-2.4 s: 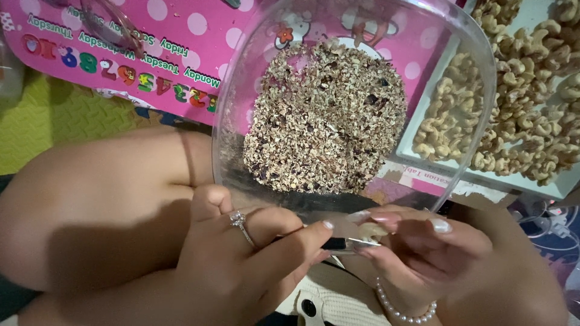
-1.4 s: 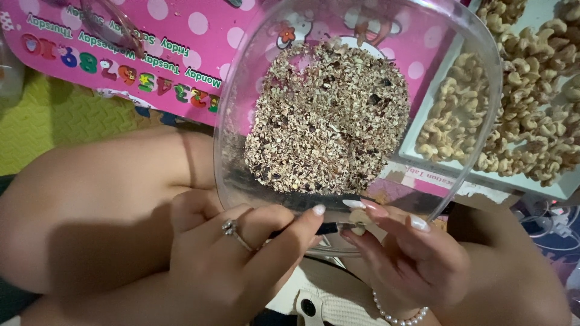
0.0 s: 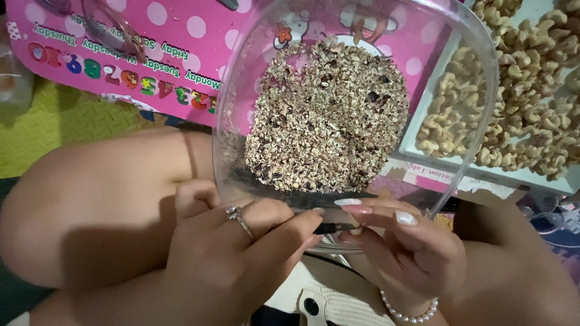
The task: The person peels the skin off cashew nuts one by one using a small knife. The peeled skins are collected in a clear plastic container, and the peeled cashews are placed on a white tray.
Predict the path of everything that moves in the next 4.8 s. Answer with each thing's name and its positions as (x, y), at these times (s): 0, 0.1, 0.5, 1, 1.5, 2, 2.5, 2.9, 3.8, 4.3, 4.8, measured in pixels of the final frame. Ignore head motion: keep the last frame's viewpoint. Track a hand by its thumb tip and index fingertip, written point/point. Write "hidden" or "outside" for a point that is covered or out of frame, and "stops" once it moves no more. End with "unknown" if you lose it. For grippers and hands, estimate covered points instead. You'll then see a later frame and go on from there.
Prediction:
small black-handled knife: (323, 228) (324, 226) (323, 228) (324, 227) (323, 219) (327, 222) (327, 224) (326, 220) (324, 218) (325, 221) (324, 216)
cashew nut: (357, 224) (356, 222) (354, 220) (355, 217) (348, 215) (352, 212) (347, 213) (346, 210) (345, 206) (349, 207) (346, 211)
left hand: (310, 227)/(318, 218) (313, 225)/(317, 214) (316, 230)/(318, 217) (316, 233)/(317, 213) (330, 319)/(311, 201) (313, 243)/(317, 208) (322, 231)/(316, 210) (319, 226)/(317, 205) (318, 220)/(314, 205) (314, 225)/(316, 207) (320, 228)/(316, 201)
right hand: (352, 234)/(400, 217) (354, 236)/(400, 212) (355, 228)/(404, 206) (350, 225)/(401, 200) (345, 223)/(392, 194) (339, 228)/(407, 201) (342, 220)/(386, 196) (341, 218)/(386, 188) (342, 218)/(388, 180) (342, 221)/(398, 176) (331, 226)/(391, 178)

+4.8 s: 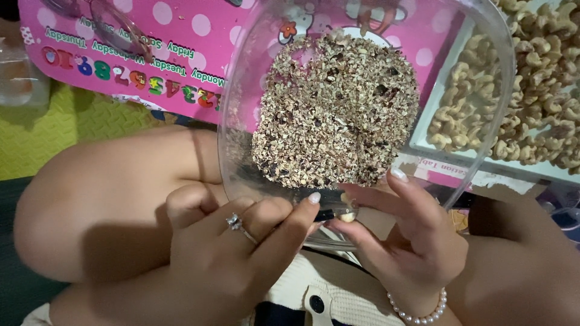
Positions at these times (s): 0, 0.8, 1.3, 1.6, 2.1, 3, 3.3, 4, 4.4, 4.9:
small black-handled knife: (322, 216) (323, 216) (324, 216) (324, 212) (329, 205) (334, 206) (332, 200) (325, 221) (308, 237) (280, 249)
cashew nut: (348, 209) (350, 205) (352, 204) (353, 203) (357, 199) (361, 197) (362, 197) (393, 187) (383, 196) hidden
left hand: (318, 228)/(314, 200) (311, 223)/(314, 203) (317, 226)/(315, 203) (322, 221)/(317, 199) (323, 219)/(318, 191) (329, 222)/(325, 192) (324, 220)/(324, 185) (322, 226)/(323, 209) (310, 241)/(317, 225) (288, 254)/(294, 234)
right hand: (333, 224)/(393, 176) (338, 218)/(389, 179) (339, 220)/(395, 178) (339, 216)/(399, 173) (341, 209)/(403, 165) (343, 207)/(408, 170) (344, 205)/(414, 161) (395, 200)/(404, 161) (382, 199)/(378, 162) (388, 187)/(361, 183)

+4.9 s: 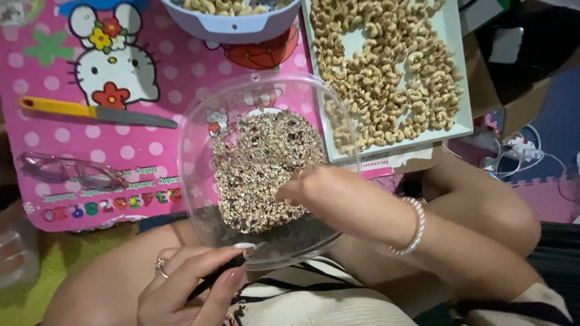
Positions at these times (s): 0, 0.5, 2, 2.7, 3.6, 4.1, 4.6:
small black-handled knife: (231, 264) (229, 262) (259, 244) (254, 253) (257, 237) (249, 232) (260, 243)
cashew nut: hidden hidden (296, 212) (276, 227) (285, 217) (293, 208) (296, 216)
left hand: (238, 264)/(237, 250) (238, 265)/(239, 251) (259, 256)/(268, 240) (251, 262)/(268, 254) (245, 250)/(254, 244) (243, 241)/(249, 222) (254, 254)/(261, 242)
right hand: (305, 197)/(286, 203) (419, 67)/(419, 54) (300, 233)/(293, 206) (281, 246)/(277, 224) (292, 238)/(271, 209) (299, 235)/(289, 207) (306, 242)/(299, 213)

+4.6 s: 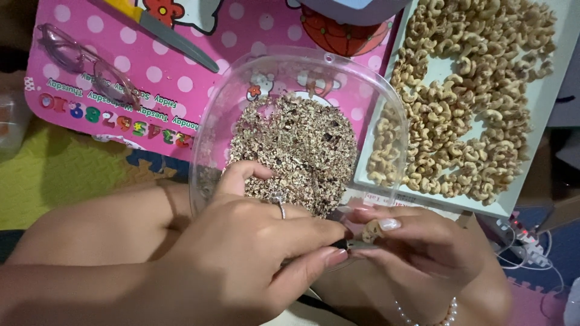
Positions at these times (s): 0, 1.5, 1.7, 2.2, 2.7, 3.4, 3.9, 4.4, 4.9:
small black-handled knife: (339, 245) (335, 242) (334, 245) (336, 237) (337, 247) (339, 251) (341, 259) (343, 255) (340, 249)
cashew nut: (372, 231) (374, 232) (370, 236) (368, 234) (378, 232) (381, 237) (385, 242) (387, 241) (385, 236)
left hand: (332, 254)/(337, 243) (328, 250)/(334, 237) (328, 256)/(327, 246) (329, 239)/(335, 223) (331, 256)/(335, 243) (332, 260)/(341, 242) (337, 272)/(345, 254) (335, 265)/(345, 246) (335, 259)/(342, 243)
right hand: (368, 260)/(384, 231) (364, 263)/(378, 230) (361, 263)/(376, 227) (361, 259)/(370, 227) (369, 255)/(393, 230) (369, 264)/(391, 233) (367, 263)/(401, 235) (368, 265)/(402, 233) (372, 255)/(402, 229)

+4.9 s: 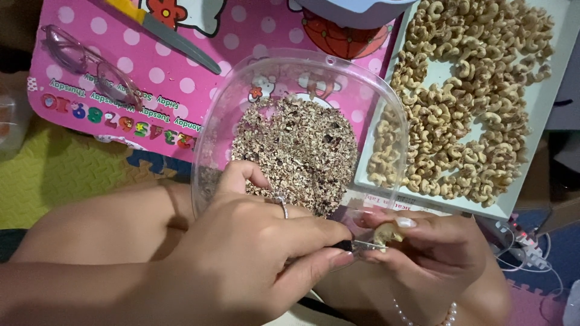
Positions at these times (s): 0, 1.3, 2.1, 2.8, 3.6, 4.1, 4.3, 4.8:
small black-handled knife: (343, 245) (341, 245) (337, 236) (337, 231) (342, 225) (347, 238) (348, 240) (350, 233)
cashew nut: (386, 235) (375, 242) (369, 232) (370, 230) (376, 221) (377, 236) (374, 239) (373, 233)
left hand: (338, 255)/(345, 240) (342, 247)/(338, 234) (335, 241)/(339, 227) (333, 238)/(340, 230) (342, 233)/(348, 221) (348, 241)/(341, 227) (349, 245)/(338, 234) (347, 233)/(339, 225)
right hand: (374, 253)/(403, 227) (377, 262)/(384, 230) (370, 249)/(377, 220) (367, 248)/(375, 219) (374, 238)/(381, 206) (364, 253)/(381, 214) (359, 255)/(377, 218) (359, 248)/(376, 219)

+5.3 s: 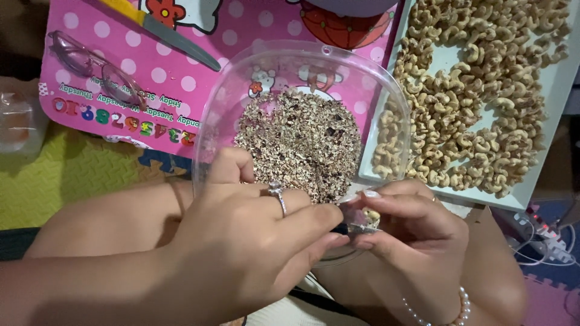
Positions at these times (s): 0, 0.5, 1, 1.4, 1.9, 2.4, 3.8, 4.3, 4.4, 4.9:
small black-handled knife: (341, 228) (341, 221) (339, 219) (338, 223) (338, 216) (338, 210) (340, 242) (343, 243) (344, 249) (343, 259)
cashew nut: (372, 219) (368, 219) (369, 212) (364, 216) (364, 215) (364, 213) (377, 231) (377, 232) (378, 236) (379, 248)
left hand: (337, 232)/(332, 216) (329, 219)/(325, 213) (336, 220)/(332, 207) (326, 224)/(329, 211) (313, 208)/(330, 192) (309, 204)/(330, 188) (334, 248)/(330, 235) (340, 251)/(326, 244) (342, 258)/(324, 253) (339, 267)/(313, 263)
right hand: (355, 241)/(372, 200) (348, 239)/(369, 204) (351, 233)/(369, 199) (348, 238)/(364, 204) (345, 230)/(362, 201) (345, 230)/(365, 205) (362, 249)/(370, 211) (368, 252)/(370, 210) (368, 256)/(372, 213) (369, 271)/(363, 224)

